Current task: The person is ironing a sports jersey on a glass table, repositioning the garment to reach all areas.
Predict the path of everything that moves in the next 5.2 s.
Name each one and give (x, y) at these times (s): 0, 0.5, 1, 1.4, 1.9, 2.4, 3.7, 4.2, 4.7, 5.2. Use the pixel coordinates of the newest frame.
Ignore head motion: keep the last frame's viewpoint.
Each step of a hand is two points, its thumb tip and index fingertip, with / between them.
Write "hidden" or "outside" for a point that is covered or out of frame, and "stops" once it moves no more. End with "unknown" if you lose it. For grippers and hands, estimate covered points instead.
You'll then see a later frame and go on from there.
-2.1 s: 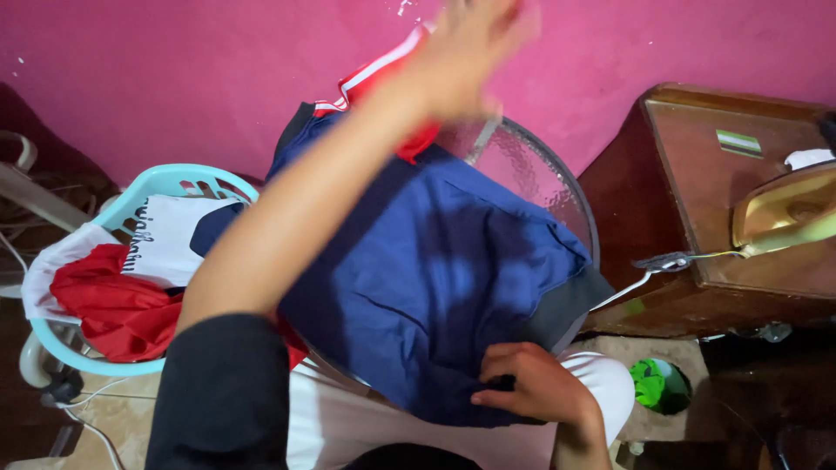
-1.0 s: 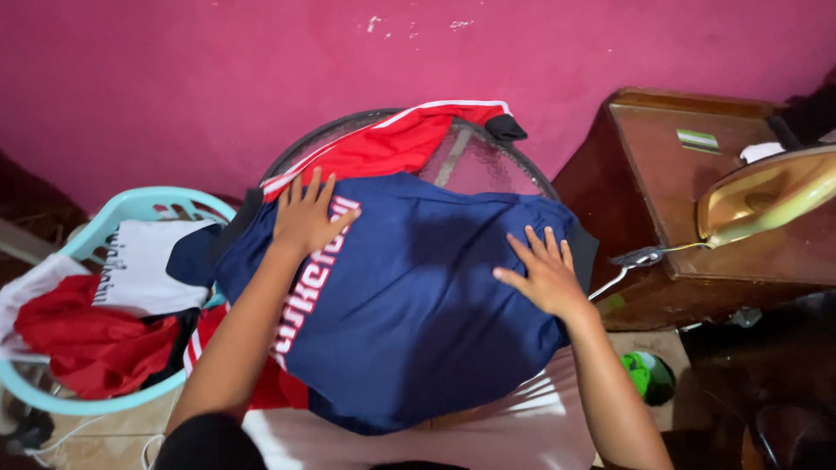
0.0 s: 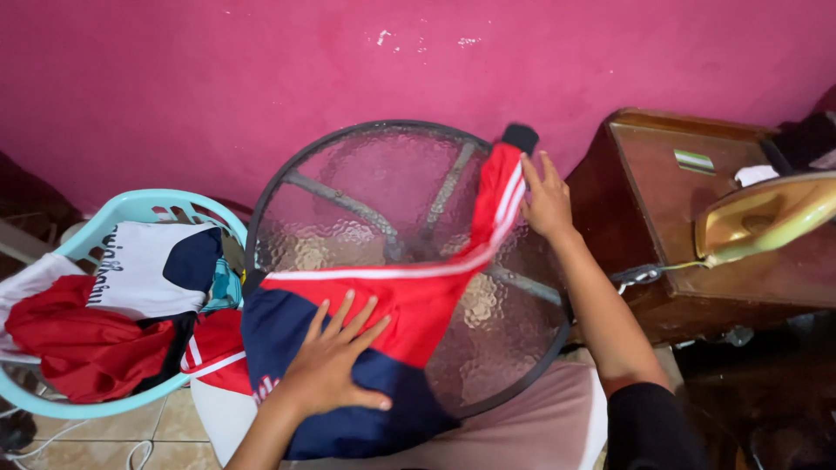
navy and red sports jersey: (372, 326) (376, 314) (360, 310) (374, 309) (362, 303) (389, 308) (401, 308) (399, 302) (397, 308) (391, 306)
yellow clothes iron: (771, 218) (771, 218) (771, 218) (771, 218) (757, 208) (569, 247) (379, 245) (409, 233) (349, 241) (345, 235)
left hand: (388, 409)/(390, 316) (382, 342)/(365, 268) (345, 357)/(321, 273) (379, 341)/(349, 274) (450, 339)/(442, 284) (506, 300)/(498, 262) (321, 254)/(297, 222) (333, 275)/(308, 231) (295, 247)/(275, 227) (299, 249)/(285, 226)
right hand: (525, 198)/(523, 154) (595, 161)/(607, 159) (547, 197)/(542, 187) (680, 220)/(748, 225) (743, 224)/(794, 203) (566, 220)/(611, 223) (361, 242)/(387, 226) (397, 230)/(426, 212) (324, 227)/(355, 210) (326, 227)/(357, 209)

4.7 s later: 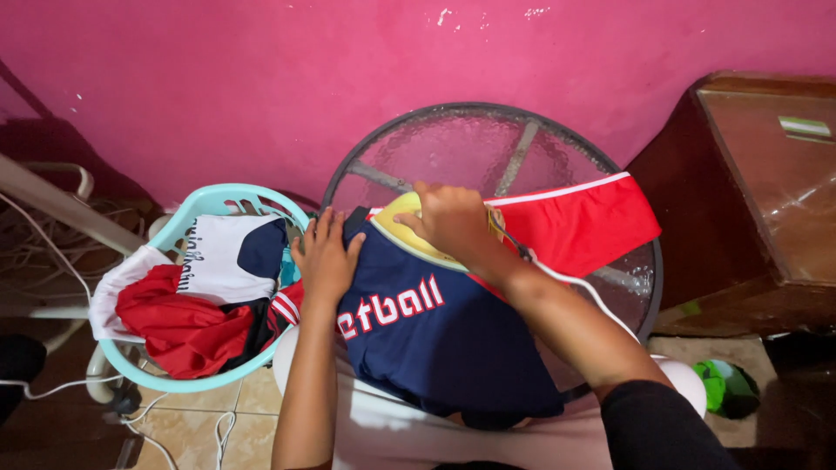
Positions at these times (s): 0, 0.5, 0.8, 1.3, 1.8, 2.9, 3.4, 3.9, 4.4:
yellow clothes iron: (428, 228) (425, 224) (438, 224) (457, 229) (523, 256) (562, 234) (523, 222) (439, 227) (450, 228)
left hand: (362, 235)/(342, 215) (367, 237)/(352, 215) (395, 260)/(352, 211) (425, 279)/(377, 225) (424, 282)/(372, 224) (412, 255)/(364, 219) (414, 260)/(352, 224) (417, 269)/(350, 222) (417, 269)/(351, 223)
right hand: (394, 215)/(423, 196) (395, 215)/(425, 195) (413, 215)/(438, 196) (427, 230)/(458, 207) (489, 273)/(511, 244) (530, 219)/(561, 215) (482, 201)/(528, 193) (400, 216)/(438, 201) (412, 222)/(449, 203)

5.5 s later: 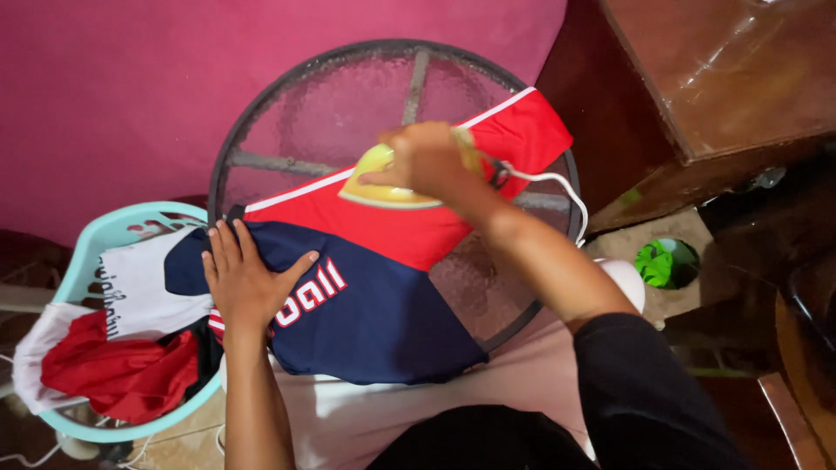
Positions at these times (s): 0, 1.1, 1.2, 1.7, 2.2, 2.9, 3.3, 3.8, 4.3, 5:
navy and red sports jersey: (376, 255) (375, 260) (374, 257) (376, 267) (368, 267) (355, 287) (348, 274) (344, 268) stops
yellow clothes iron: (402, 176) (480, 149) (468, 155) (472, 194) (465, 193) (456, 174) (393, 147) (468, 139) (415, 192) (453, 153)
left hand: (318, 251)/(237, 224) (318, 250)/(239, 223) (316, 250)/(239, 224) (313, 257)/(239, 224) (347, 263)/(294, 217) (339, 298)/(269, 266) (328, 292)/(251, 283) (383, 282)/(316, 247) (387, 293)/(300, 253) (390, 298)/(305, 255)
right hand: (360, 183)/(391, 154) (441, 153)/(481, 126) (434, 162)/(466, 135) (447, 206)/(469, 172) (426, 178)/(464, 158) (418, 163)/(453, 138) (348, 148)/(373, 115) (426, 117)/(466, 98) (370, 177)/(411, 162) (414, 121)/(454, 110)

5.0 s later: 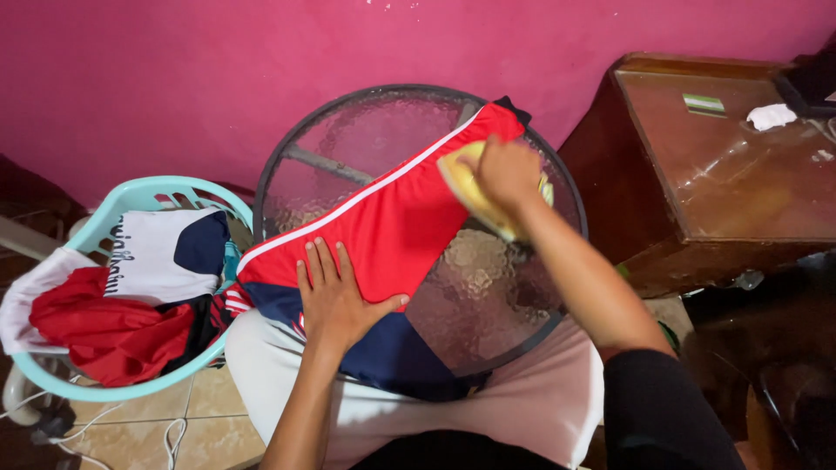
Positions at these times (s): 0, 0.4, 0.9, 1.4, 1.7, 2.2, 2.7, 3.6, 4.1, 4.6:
navy and red sports jersey: (376, 261) (377, 275) (365, 267) (387, 296) (383, 291) (390, 276) (393, 277) (399, 276) (396, 275) (386, 273)
yellow clothes iron: (486, 189) (514, 163) (511, 169) (428, 240) (431, 233) (430, 215) (443, 212) (469, 185) (468, 186) (489, 163)
left hand: (410, 300)/(340, 246) (406, 299)/(342, 247) (458, 331)/(428, 273) (373, 283)/(341, 250) (383, 291)/(336, 248) (403, 283)/(354, 240) (406, 292)/(337, 231) (402, 289)/(335, 238) (381, 293)/(315, 239) (369, 295)/(301, 251)
right hand: (460, 155)/(494, 155) (512, 158)/(543, 109) (525, 163)/(527, 127) (441, 241)/(430, 196) (433, 207)/(413, 178) (401, 204)/(424, 174) (405, 210)/(433, 189) (432, 177)/(466, 166) (430, 181)/(463, 179) (457, 138)/(493, 137)

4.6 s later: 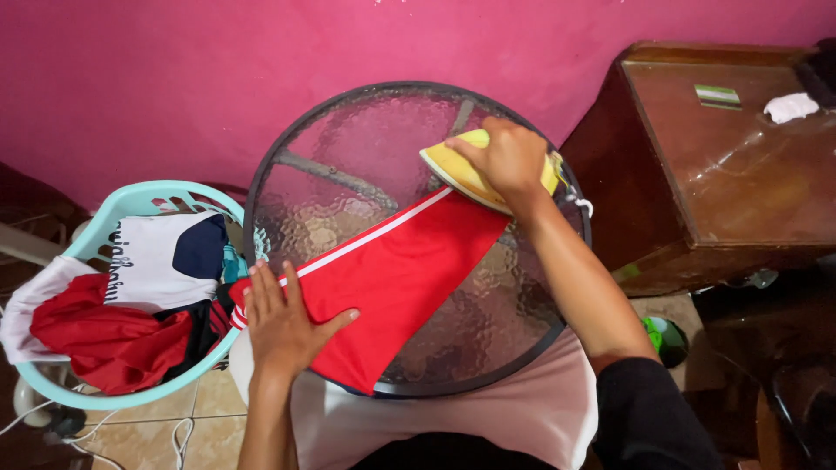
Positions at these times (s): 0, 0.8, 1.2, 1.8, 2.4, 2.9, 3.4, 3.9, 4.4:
yellow clothes iron: (483, 170) (476, 201) (482, 220) (477, 209) (424, 260) (482, 187) (475, 183) (434, 236) (469, 198)
left hand: (358, 312)/(288, 266) (408, 304)/(358, 260) (407, 304)/(357, 261) (411, 304)/(358, 262) (417, 314)/(348, 260) stops
right hand: (449, 144)/(487, 142) (445, 180)/(473, 165) (504, 247)/(507, 175) (495, 219)/(493, 191) (443, 269)/(438, 248) (500, 195)/(500, 169) (490, 189)/(489, 164) (455, 250)/(455, 224) (484, 211)/(483, 184)

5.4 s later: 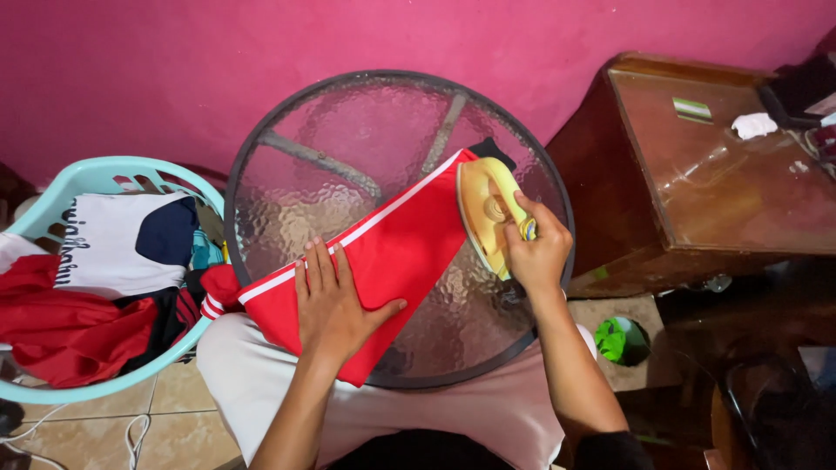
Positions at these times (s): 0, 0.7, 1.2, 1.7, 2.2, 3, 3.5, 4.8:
navy and red sports jersey: (372, 274) (376, 271) (383, 291) (410, 285) (409, 290) (400, 293) (403, 302) (398, 310)
yellow clothes iron: (492, 213) (496, 203) (438, 233) (523, 173) (593, 165) (587, 169) (546, 168) (496, 164)
left hand: (408, 300)/(337, 247) (405, 298)/(338, 249) (413, 331)/(349, 274) (425, 310)/(398, 241) (498, 203)/(473, 171) (490, 195)/(478, 182) (496, 257)/(491, 220) (480, 276)/(476, 221)
right hand: (513, 224)/(515, 199) (514, 212)/(518, 184) (457, 248)/(462, 218) (538, 201)/(556, 186) (596, 190)/(620, 177) (591, 190)/(614, 175) (554, 182)/(570, 160) (463, 149)/(502, 130)

